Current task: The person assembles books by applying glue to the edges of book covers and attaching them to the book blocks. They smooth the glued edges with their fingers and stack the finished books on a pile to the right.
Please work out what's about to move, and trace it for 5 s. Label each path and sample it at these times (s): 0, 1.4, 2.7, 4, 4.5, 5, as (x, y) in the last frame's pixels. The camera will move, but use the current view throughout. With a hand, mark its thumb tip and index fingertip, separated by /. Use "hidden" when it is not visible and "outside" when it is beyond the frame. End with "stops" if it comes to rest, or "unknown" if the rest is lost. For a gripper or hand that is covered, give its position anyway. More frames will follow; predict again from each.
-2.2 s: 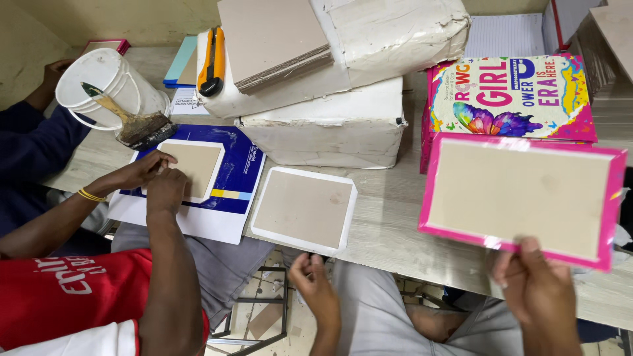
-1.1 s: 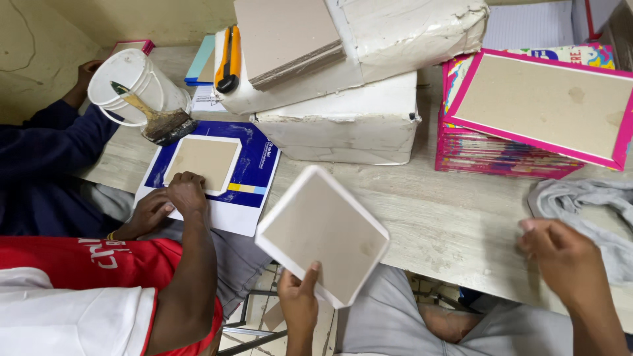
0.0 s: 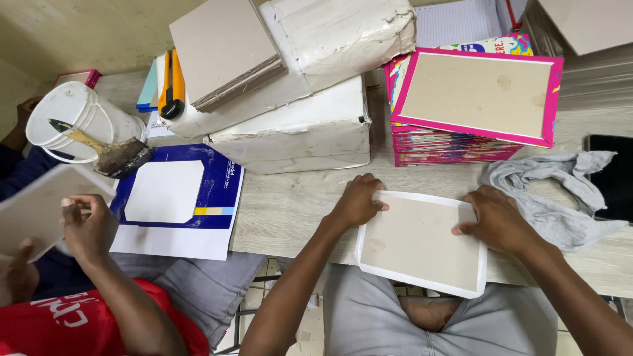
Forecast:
cardboard book cover with white and pink flaps: (421, 242) (409, 243) stops
grey cloth rag: (549, 198) (549, 198) (453, 171) (440, 157) (438, 151) (484, 185)
left hand: (387, 207)/(384, 194) (423, 235)/(429, 213) (413, 231)/(418, 201) (406, 225)/(399, 211) (403, 222)/(404, 196) (401, 224)/(406, 209)
right hand: (455, 231)/(461, 203) (505, 226)/(500, 208) (454, 224)/(450, 231) (408, 202)/(407, 209) (431, 211)/(425, 217) (513, 230)/(495, 228)

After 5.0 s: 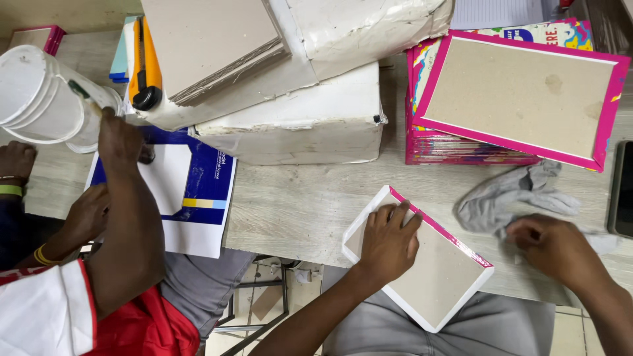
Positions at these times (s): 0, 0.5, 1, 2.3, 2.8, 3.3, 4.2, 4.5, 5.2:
cardboard book cover with white and pink flaps: (417, 259) (413, 262) (416, 266) (420, 268) (390, 260) (405, 226) (427, 270) (416, 233) (419, 241)
left hand: (410, 235)/(418, 219) (391, 290)/(383, 298) (382, 293)/(380, 268) (371, 301)/(376, 282) (368, 291)/(371, 277) (366, 256)/(365, 245) (382, 242)/(382, 233) (362, 197)/(366, 194) (408, 218)/(411, 192)
right hand: (528, 243)/(508, 239) (469, 234)/(459, 229) (480, 238)/(454, 248) (466, 218)/(449, 202) unknown

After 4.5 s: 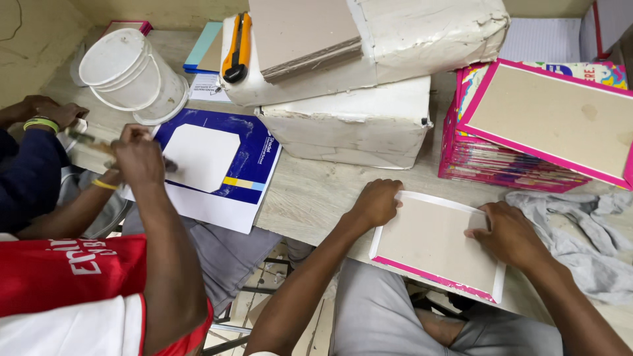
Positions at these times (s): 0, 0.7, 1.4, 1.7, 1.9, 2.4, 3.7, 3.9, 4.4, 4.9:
cardboard book cover with white and pink flaps: (438, 245) (439, 255) (423, 255) (424, 254) (425, 255) (423, 255) (420, 259) (425, 260) (427, 259) (424, 255)
grey cloth rag: (579, 237) (579, 237) (579, 237) (570, 226) (498, 208) (489, 203) (518, 226) (488, 214) (473, 205) (510, 220)
left hand: (390, 203)/(395, 201) (431, 231)/(437, 207) (441, 245)/(452, 221) (438, 245)/(446, 224) (428, 243)/(444, 226) (429, 238)/(438, 232) (428, 241)/(432, 219) (429, 239)/(424, 207) (428, 238)/(417, 211) (427, 235)/(412, 209)
right hand: (467, 231)/(479, 218) (469, 243)/(479, 229) (472, 263)/(474, 252) (511, 230)/(504, 218) (443, 223)/(437, 224) (446, 222)/(442, 224) (476, 268)/(476, 265) (479, 266)/(473, 260) (426, 213)/(422, 218) (474, 254)/(453, 238)

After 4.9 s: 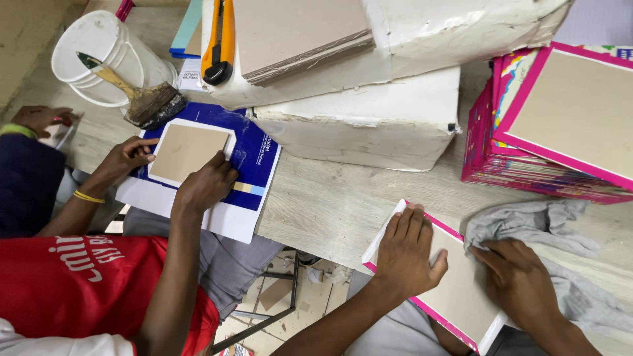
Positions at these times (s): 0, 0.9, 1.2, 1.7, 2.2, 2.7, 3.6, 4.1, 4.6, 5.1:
cardboard book cover with white and pink flaps: (441, 276) (438, 275) (445, 281) (433, 273) (445, 294) (448, 309) outside (505, 350) (501, 349) (484, 328)
grey cloth rag: (549, 247) (540, 236) (629, 266) outside stops
left hand: (444, 253)/(427, 221) (422, 245)/(420, 229) (422, 250)/(421, 237) (426, 295)/(433, 308) (403, 291)/(391, 313) (402, 306)/(395, 335) (423, 317)/(425, 319) (437, 301)/(439, 313) (417, 300)/(455, 280) (424, 300)/(437, 302)
right hand: (497, 267)/(474, 249) (493, 246)/(489, 256) (586, 295)/(573, 298) (457, 219)/(452, 215) (440, 225)/(435, 243) (445, 254)/(450, 278) (440, 306)/(438, 315) (444, 304)/(442, 305) (491, 288)/(498, 313) (576, 273)/(543, 271)

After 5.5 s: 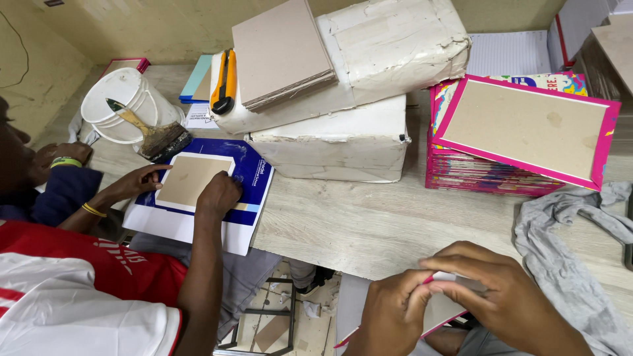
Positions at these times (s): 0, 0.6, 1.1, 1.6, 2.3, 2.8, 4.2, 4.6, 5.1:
cardboard book cover with white and pink flaps: (435, 309) (430, 336) (412, 329) (415, 284) (443, 262) (442, 267) (400, 263) (398, 265) (401, 268)
grey cloth rag: (569, 252) (569, 252) (569, 252) (569, 252) (569, 252) (569, 252) (507, 220) (481, 193) (482, 194)
left hand: (431, 283)/(436, 274) (443, 298)/(443, 303) (424, 274)/(425, 290) (378, 226)/(365, 247) (430, 232)/(420, 195) (451, 229)/(443, 199) (418, 258)/(431, 245) stops
right hand: (438, 286)/(420, 266) (459, 305)/(458, 301) (447, 306)/(428, 278) (480, 259)/(480, 295) (485, 213)/(478, 206) (468, 229)/(466, 207) (479, 277)/(478, 281) (448, 233)/(437, 234) (427, 208)/(417, 211)

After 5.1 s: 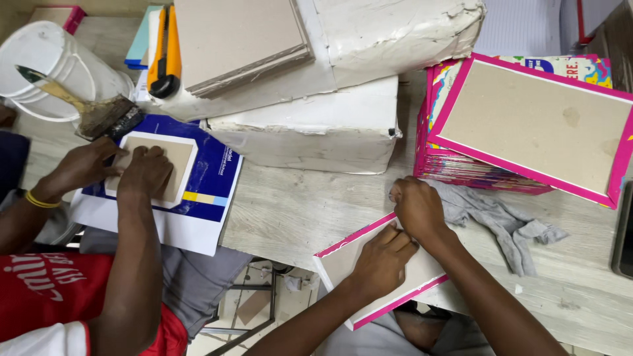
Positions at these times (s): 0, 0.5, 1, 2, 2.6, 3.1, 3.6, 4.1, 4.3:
cardboard book cover with white and pink flaps: (381, 270) (384, 268) (383, 270) (427, 313) (435, 318) (487, 306) (494, 303) outside outside
left hand: (399, 258)/(415, 247) (394, 248)/(414, 236) (382, 272)/(365, 234) (428, 277)/(410, 268) (440, 289)/(414, 278) (380, 271)/(376, 290) (410, 267)/(403, 283) (439, 296)/(449, 305) (435, 306)/(443, 305)
right hand: (409, 201)/(398, 204) (507, 300)/(492, 271) (436, 255)/(441, 246) (438, 265)/(448, 218) (458, 253)/(460, 277) (557, 242)/(549, 256) (583, 247)/(560, 254) (446, 304)/(436, 298) (447, 303)/(448, 315)

